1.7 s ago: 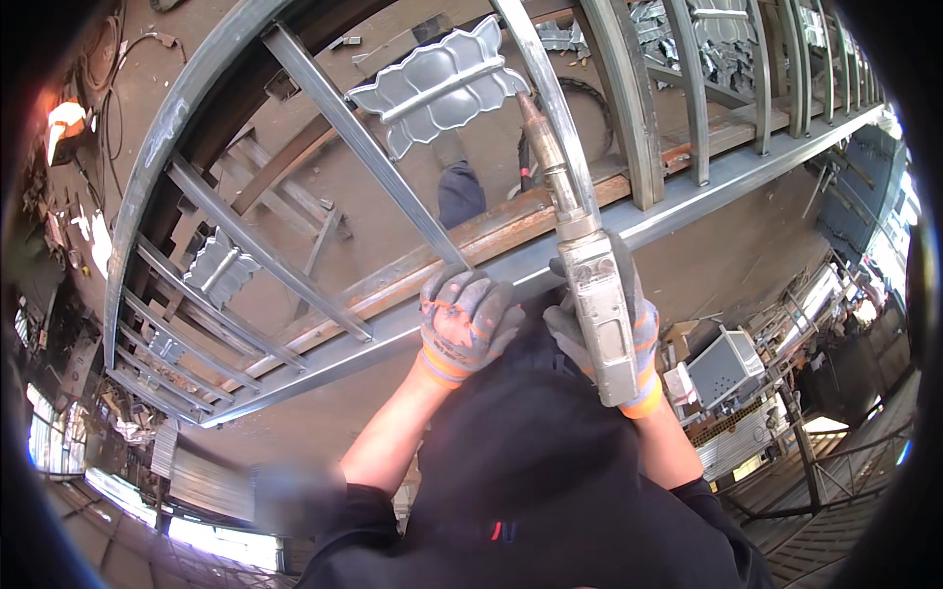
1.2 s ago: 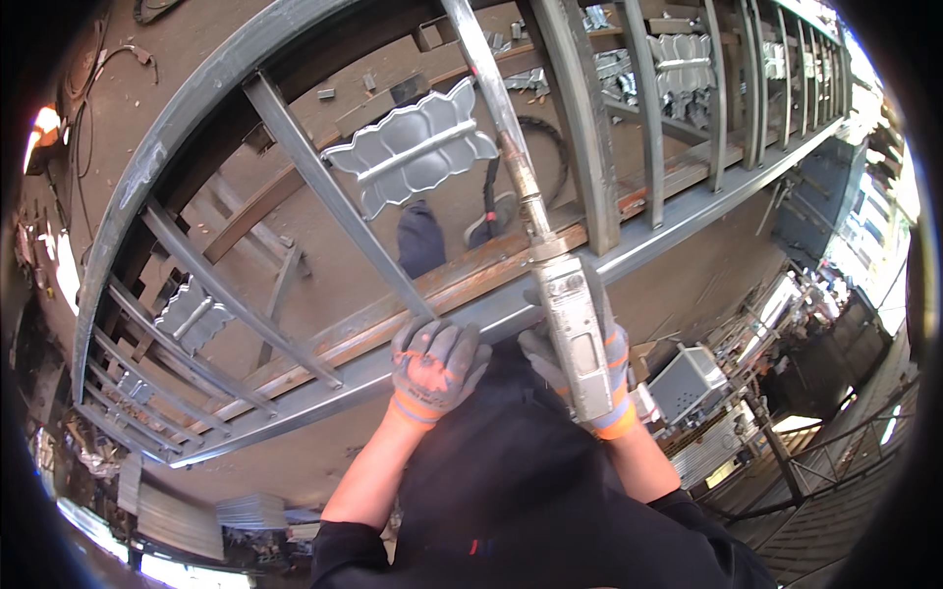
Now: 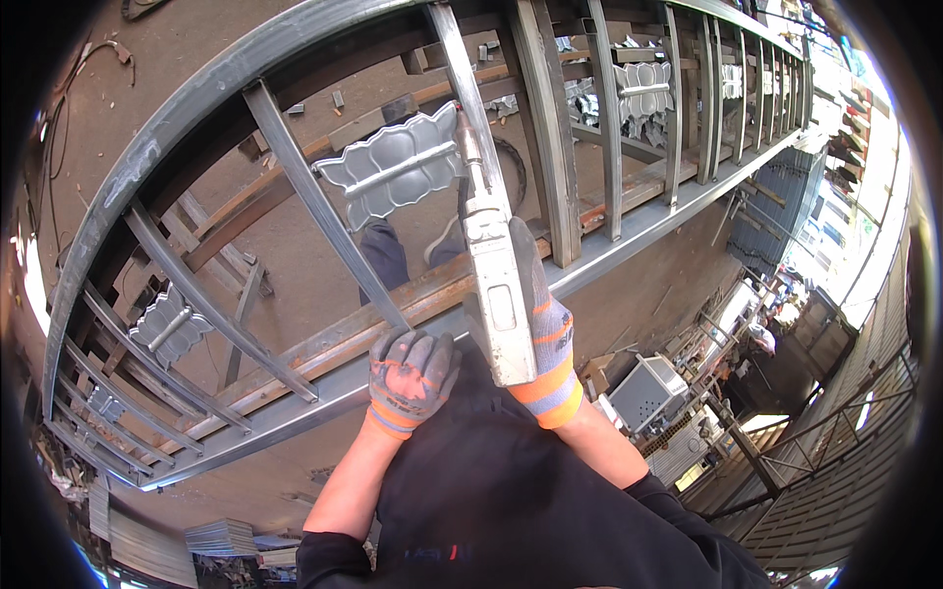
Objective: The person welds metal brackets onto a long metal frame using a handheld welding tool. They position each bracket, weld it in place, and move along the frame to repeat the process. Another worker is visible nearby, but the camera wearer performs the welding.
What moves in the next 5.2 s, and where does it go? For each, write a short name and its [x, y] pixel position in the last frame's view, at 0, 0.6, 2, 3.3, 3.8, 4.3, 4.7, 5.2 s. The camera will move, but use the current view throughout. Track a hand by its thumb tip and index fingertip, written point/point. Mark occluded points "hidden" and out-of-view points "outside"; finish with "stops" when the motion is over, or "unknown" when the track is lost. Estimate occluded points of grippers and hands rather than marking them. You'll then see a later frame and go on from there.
silver handheld laser welding gun: [494, 272] [485, 277] [496, 281] [525, 316] [511, 319] [484, 284] [453, 344] [447, 428]
left hand: [452, 354]/[449, 339] [449, 356]/[448, 339] [449, 356]/[448, 338] [448, 366]/[445, 352] [454, 363]/[447, 348] [452, 365]/[445, 349] [437, 368]/[435, 346] [418, 324]/[419, 300]
right hand: [479, 319]/[502, 247] [471, 326]/[473, 294] [477, 328]/[491, 274] [487, 344]/[528, 274] [477, 349]/[505, 290] [469, 325]/[474, 292] [448, 376]/[452, 306] [453, 447]/[457, 401]

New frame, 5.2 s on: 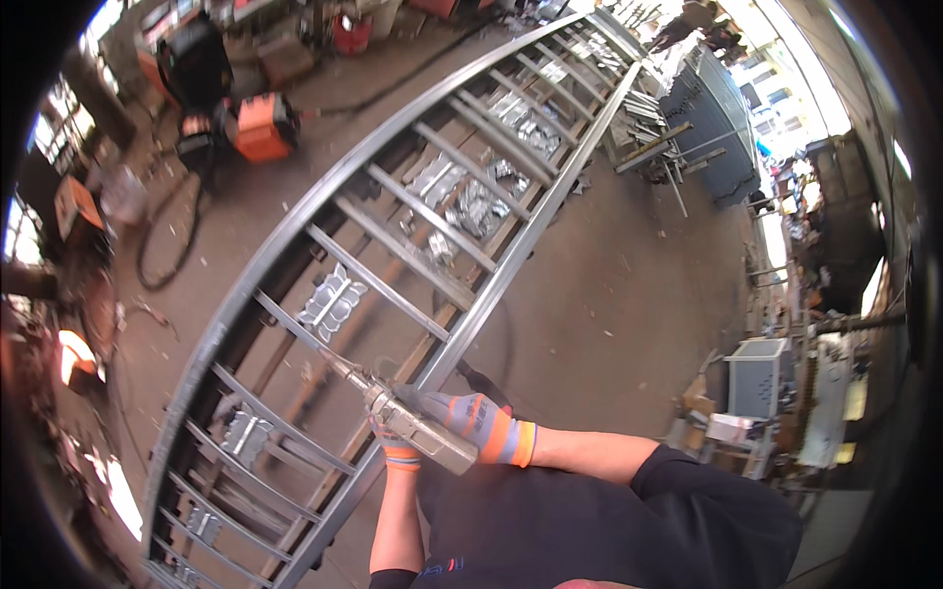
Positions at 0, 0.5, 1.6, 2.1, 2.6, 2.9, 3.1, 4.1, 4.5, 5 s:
silver handheld laser welding gun: [413, 427] outside outside hidden outside outside outside outside outside outside
left hand: [412, 403]/[408, 389] [476, 500]/[477, 482] outside outside outside outside outside outside outside outside
right hand: [432, 447]/[403, 400] [515, 588]/[530, 587] outside/[421, 585] outside outside outside outside outside outside outside

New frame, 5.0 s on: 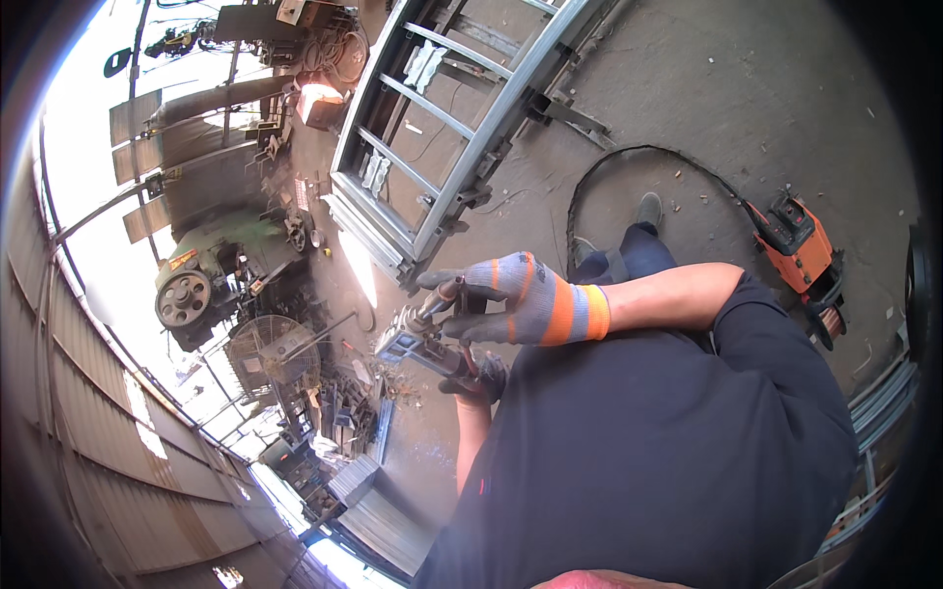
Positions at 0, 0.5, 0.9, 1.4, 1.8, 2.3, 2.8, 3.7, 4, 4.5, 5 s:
silver handheld laser welding gun: [410, 333] [417, 323] [425, 329] [393, 304] [375, 331] [381, 313] [424, 294] [454, 327] [427, 322] [420, 314] [418, 310]
left hand: [452, 362]/[469, 344] [448, 362]/[471, 332] [443, 399]/[477, 368] [411, 372]/[447, 352] [401, 360]/[421, 348] [409, 339]/[421, 337] [429, 356]/[411, 343] [427, 366]/[409, 344] [422, 365]/[419, 343] [421, 361]/[419, 337] [425, 356]/[418, 341]
right hand: [462, 340]/[432, 296] [475, 327]/[446, 288] [491, 238]/[456, 273] [454, 239]/[445, 226] [544, 243]/[543, 226] [544, 244]/[547, 223] [372, 275]/[351, 255] [416, 292]/[415, 255] [421, 291]/[409, 253] [425, 291]/[399, 267] [428, 279]/[402, 262]

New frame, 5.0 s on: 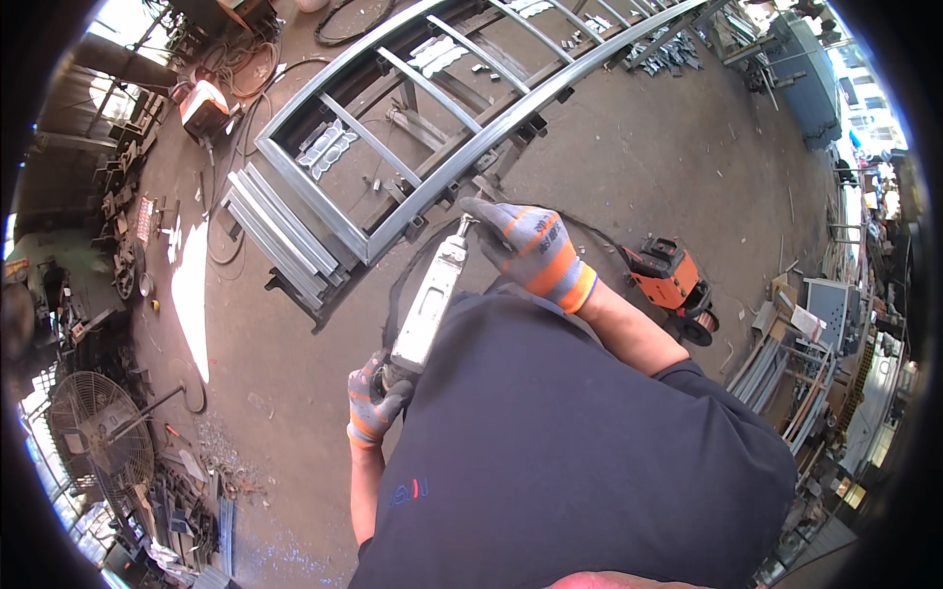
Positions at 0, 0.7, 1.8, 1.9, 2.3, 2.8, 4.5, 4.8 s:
silver handheld laser welding gun: [433, 297] [436, 298] [417, 273] [417, 272] [417, 276] [420, 278] [487, 274] [487, 277]
left hand: [405, 385]/[395, 363] [402, 380]/[388, 360] [380, 350]/[360, 328] [380, 349]/[360, 328] [380, 352]/[365, 333] [388, 354]/[373, 320] [445, 359]/[417, 338] [450, 365]/[422, 342]
right hand: [488, 237]/[470, 203] [481, 226]/[486, 242] [476, 254]/[461, 245] [476, 256]/[458, 242] [479, 255]/[464, 245] [488, 251]/[481, 249] [499, 221]/[502, 216] [502, 226]/[506, 214]

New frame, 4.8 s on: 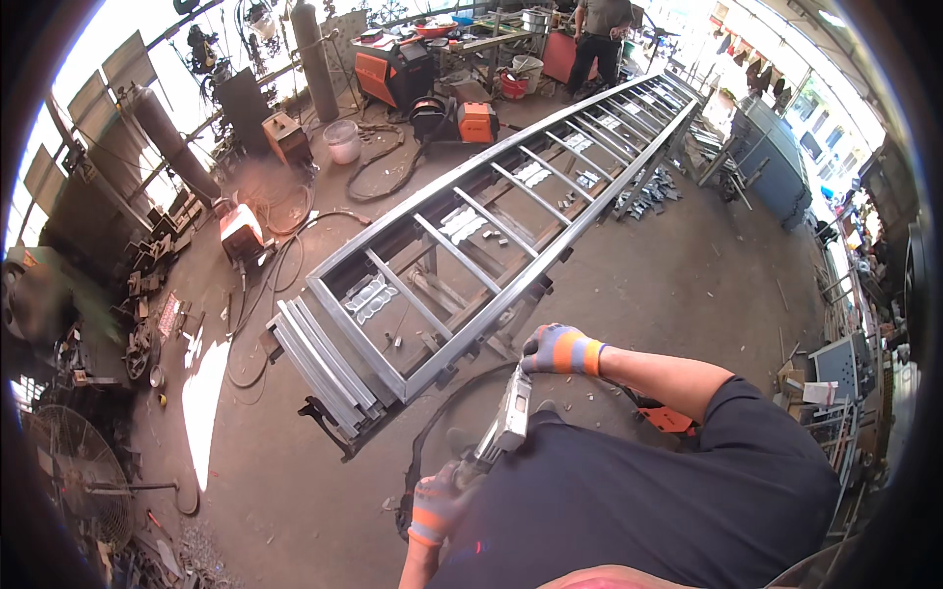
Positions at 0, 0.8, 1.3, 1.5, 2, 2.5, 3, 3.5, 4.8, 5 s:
silver handheld laser welding gun: [514, 408] [507, 407] [493, 405] [476, 398] [431, 384] [437, 407] [483, 432] [460, 416] [443, 401] [447, 403]
left hand: [484, 483]/[457, 466] [476, 481]/[459, 469] [464, 487]/[461, 480] [457, 476]/[463, 471] [428, 475]/[454, 475] [442, 499]/[450, 488] [464, 518]/[460, 502] [450, 503]/[452, 492] [438, 484]/[442, 474] [443, 486]/[445, 475]
right hand: [525, 366]/[527, 357] [528, 368]/[526, 371] [521, 369]/[531, 360] [527, 363]/[525, 357] [524, 340]/[509, 323] [480, 360]/[482, 345] [484, 376]/[472, 359] [485, 372]/[472, 354] [485, 328]/[476, 332] [487, 330]/[479, 335]

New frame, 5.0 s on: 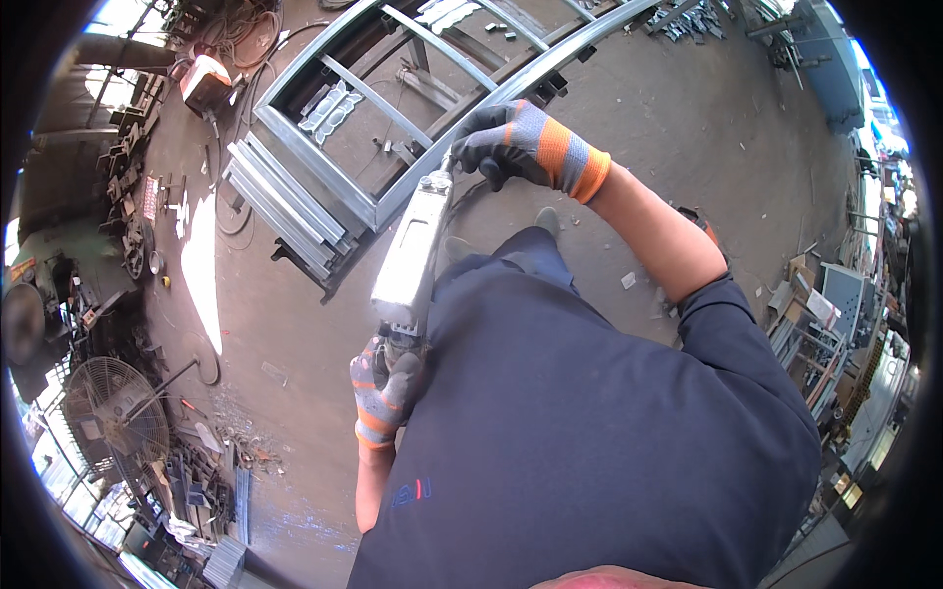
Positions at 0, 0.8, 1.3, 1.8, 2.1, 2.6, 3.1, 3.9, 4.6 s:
silver handheld laser welding gun: [414, 244] [424, 251] [421, 248] [411, 252] [392, 251] [429, 297] [390, 265] [384, 268] [397, 271]
left hand: [409, 357]/[413, 339] [413, 358]/[417, 343] [417, 359]/[419, 341] [404, 367]/[416, 347] [387, 373]/[407, 346] [416, 384]/[406, 362] [383, 372]/[380, 334] [376, 378]/[384, 337] [390, 385]/[387, 345]
right hand: [464, 146]/[454, 150] [480, 163]/[469, 161] [463, 162]/[454, 152] [486, 167]/[478, 156] [475, 153]/[460, 142] [463, 188]/[457, 157] [436, 178]/[455, 153] [468, 170]/[458, 146] [475, 133]/[461, 141]

